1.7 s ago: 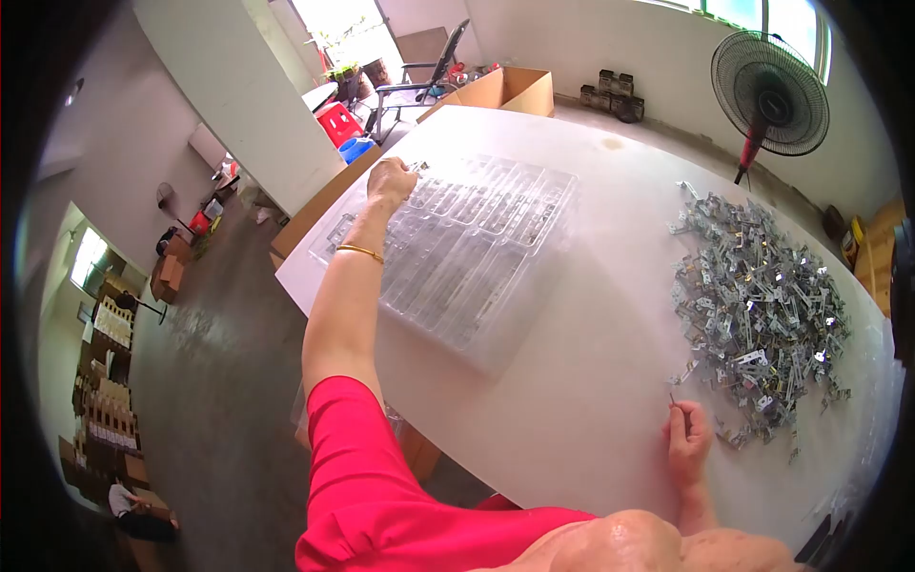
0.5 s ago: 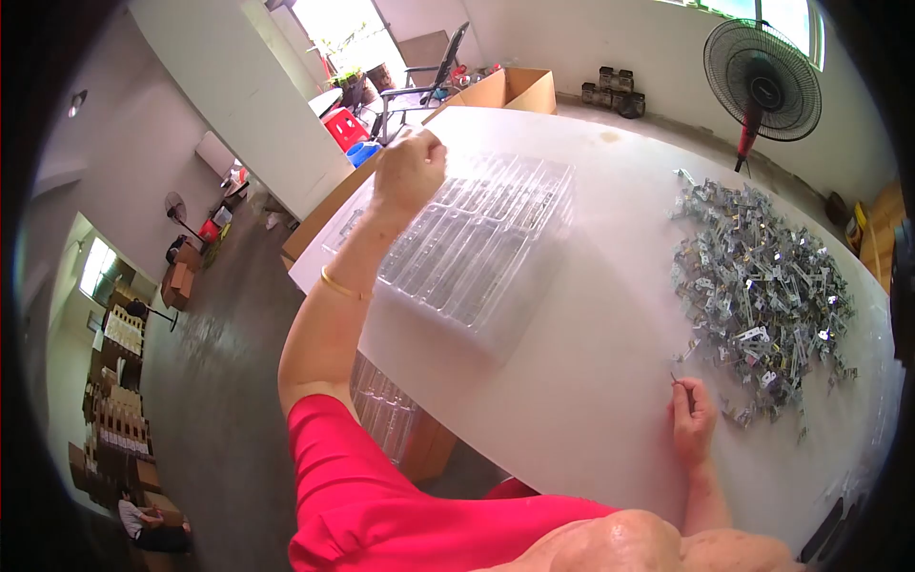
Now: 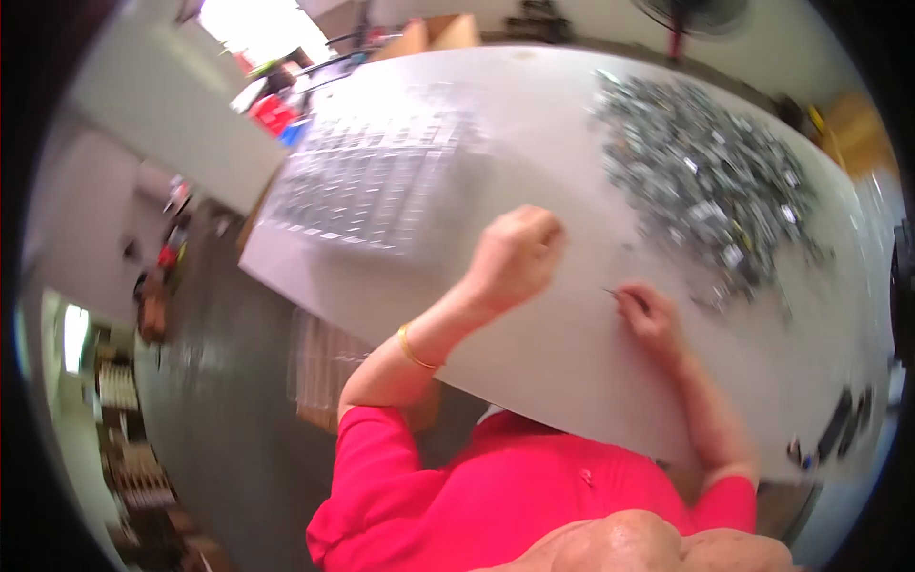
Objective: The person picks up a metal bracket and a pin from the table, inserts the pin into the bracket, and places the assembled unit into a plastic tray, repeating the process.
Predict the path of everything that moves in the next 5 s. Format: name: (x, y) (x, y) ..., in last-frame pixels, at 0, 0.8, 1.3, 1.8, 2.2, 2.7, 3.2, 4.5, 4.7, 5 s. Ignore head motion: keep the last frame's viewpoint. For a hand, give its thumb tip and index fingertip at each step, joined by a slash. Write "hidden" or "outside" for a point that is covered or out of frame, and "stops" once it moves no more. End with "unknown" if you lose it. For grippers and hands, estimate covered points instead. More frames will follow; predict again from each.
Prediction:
thin metal pin: (610, 292) (607, 336) (609, 326) (614, 324) (632, 299) (625, 230) (618, 242) stops
silver metal bracket: hidden (624, 225) (607, 243) (616, 255) (614, 250) (601, 231) (606, 239) (608, 239) (610, 241) (616, 253)
left hand: (557, 236)/(554, 234) (626, 234)/(614, 219) (601, 255)/(591, 258) (606, 262)/(587, 265) (615, 255)/(606, 242) (596, 227)/(598, 235) (598, 232)/(602, 237) (597, 232)/(603, 237) (598, 235)/(604, 239) (608, 252)/(609, 244)
right hand: (623, 297)/(619, 298) (619, 341)/(618, 336) (622, 335)/(618, 331) (624, 332)/(620, 328) (636, 312)/(631, 311) (630, 243)/(626, 246) (624, 253)/(621, 255) stops

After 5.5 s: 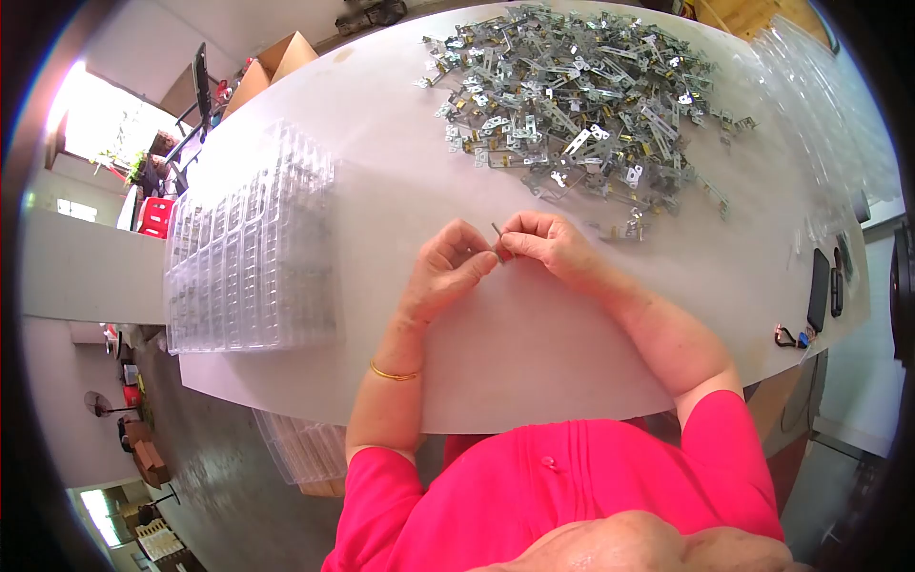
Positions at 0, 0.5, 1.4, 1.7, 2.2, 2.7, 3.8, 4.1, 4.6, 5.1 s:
thin metal pin: (497, 230) (492, 244) (505, 216) (488, 230) (491, 231) (494, 228) (489, 223) (491, 232) (493, 227) (510, 203)
silver metal bracket: (495, 249) (487, 244) (451, 236) (464, 224) (479, 230) (489, 242) (490, 240) (488, 251) (481, 251) (500, 233)
left hand: (491, 255)/(481, 251) (480, 236)/(475, 245) (448, 220)/(475, 217) (460, 226)/(480, 234) (467, 231)/(470, 232) (484, 243)/(483, 241) (477, 240)/(480, 244) (488, 254)/(487, 248) (480, 247)/(479, 240) (493, 256)/(503, 230)
right hand: (507, 239)/(498, 245) (500, 251)/(500, 246) (511, 225)/(506, 228) (499, 245)/(498, 243) (500, 241)/(498, 233) (501, 239)/(502, 230) (508, 229)/(500, 228) (502, 239)/(495, 238) (500, 236)/(497, 238) (517, 212)/(512, 214)

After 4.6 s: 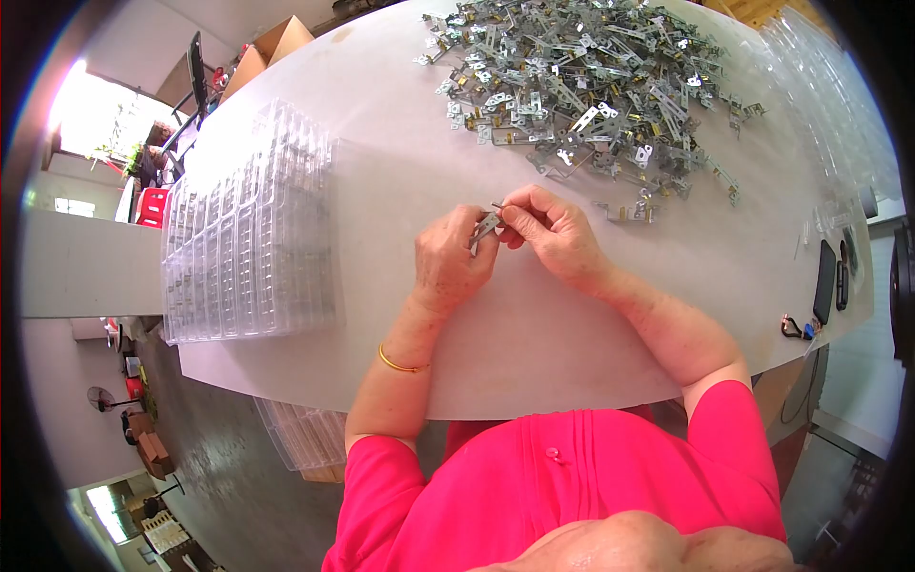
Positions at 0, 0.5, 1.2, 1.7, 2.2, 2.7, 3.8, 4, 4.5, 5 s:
thin metal pin: (497, 206) (515, 180) (504, 194) (503, 197) (508, 191) stops
silver metal bracket: (485, 230) (505, 212) (488, 185) (485, 184) (461, 197) (459, 197) (169, 282) (175, 288) (195, 275) hidden
left hand: (484, 227)/(482, 219) (497, 235)/(508, 209) (487, 218)/(477, 174) (483, 215)/(466, 177) (469, 209)/(462, 201) (459, 208)/(450, 195) (171, 292)/(171, 291) (176, 294)/(177, 296) (191, 282)/(191, 283) (190, 284)/(190, 286)
right hand: (505, 215)/(502, 217) (523, 190)/(517, 192) (522, 202)/(521, 194) (517, 208)/(521, 205) (518, 203)/(519, 205) stops

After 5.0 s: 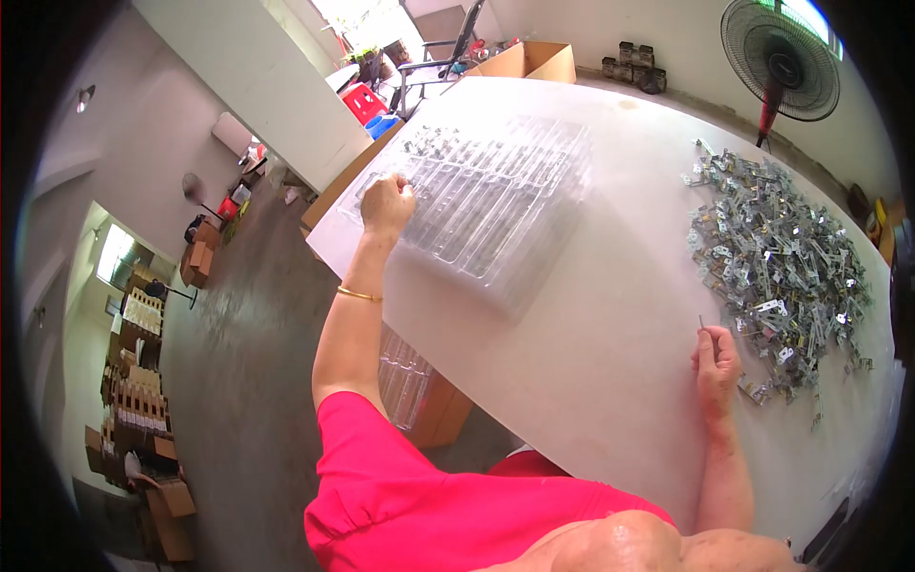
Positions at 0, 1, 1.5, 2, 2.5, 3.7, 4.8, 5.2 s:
thin metal pin: (702, 322) (656, 360) (655, 365) stops
silver metal bracket: hidden (718, 286) (712, 299) (695, 302) hidden (691, 316) stops
silver metal bracket: hidden hidden hidden hidden (721, 271) (693, 246) (671, 272) (672, 291)
left hand: (408, 188)/(405, 189) (706, 279)/(711, 269) (698, 289)/(694, 280) (682, 290)/(688, 262) (715, 290)/(716, 266) (688, 256)/(684, 249) (647, 284)/(652, 269) (660, 292)/(663, 273)
right hand: (704, 333)/(699, 335) (665, 373)/(666, 368) (663, 375)/(665, 372) stops

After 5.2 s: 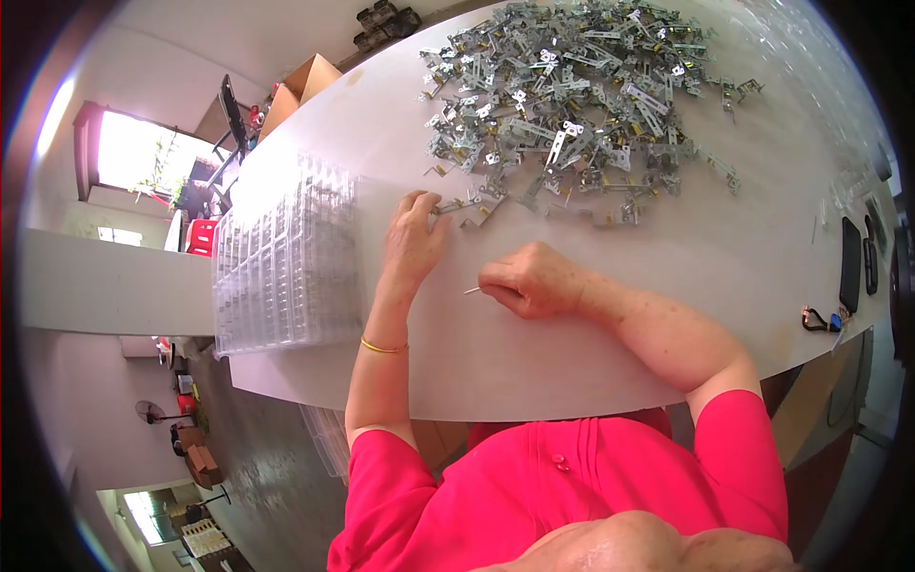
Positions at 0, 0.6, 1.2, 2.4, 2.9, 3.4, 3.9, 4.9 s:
thin metal pin: (472, 290) (474, 271) (467, 207) (472, 213) (471, 217) (470, 218) (470, 218) (485, 204)
silver metal bracket: (483, 213) (483, 213) (464, 235) (443, 228) (441, 233) (438, 238) (435, 243) (460, 253)
silver metal bracket: (457, 204) (460, 210) (457, 197) (461, 217) (467, 223) (477, 227) (459, 222) (481, 230)
left hand: (445, 216)/(437, 199) (451, 217)/(445, 209) (458, 216)/(448, 211) (458, 225)/(447, 203) (459, 234)/(454, 214) (464, 245)/(466, 226) (458, 238)/(449, 218) (473, 257)/(469, 232)
right hand: (492, 290)/(497, 288) (490, 275)/(487, 270) (478, 218)/(479, 221) (482, 224)/(482, 226) (481, 226)/(483, 216) (480, 223)/(484, 219) (479, 228)/(481, 231) (485, 213)/(483, 220)

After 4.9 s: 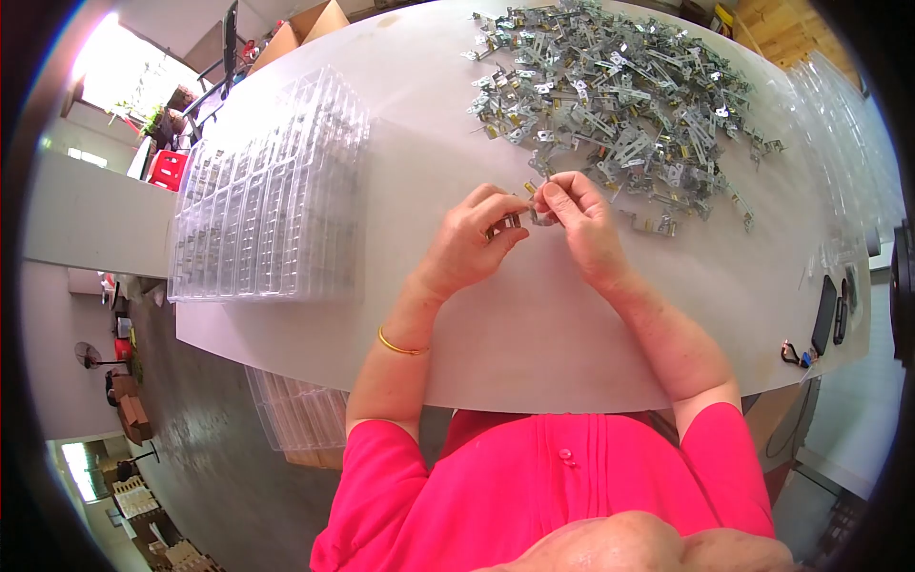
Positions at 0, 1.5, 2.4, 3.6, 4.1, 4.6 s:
thin metal pin: (548, 179) hidden hidden (514, 193) (530, 181) (537, 176)
silver metal bracket: (503, 225) (490, 246) hidden hidden (501, 232) (484, 233)
silver metal bracket: (538, 204) (513, 194) (512, 204) (514, 207) (533, 216) (530, 203)
left hand: (519, 231)/(528, 204) (506, 203)/(514, 184) (512, 221)/(511, 185) (507, 216)/(500, 168) (525, 230)/(519, 163) (516, 223)/(505, 164)
right hand: (546, 188)/(540, 195) (527, 208)/(527, 210) (523, 213)/(526, 204) (535, 200)/(525, 201) (534, 193)/(526, 192) (543, 186)/(535, 188)

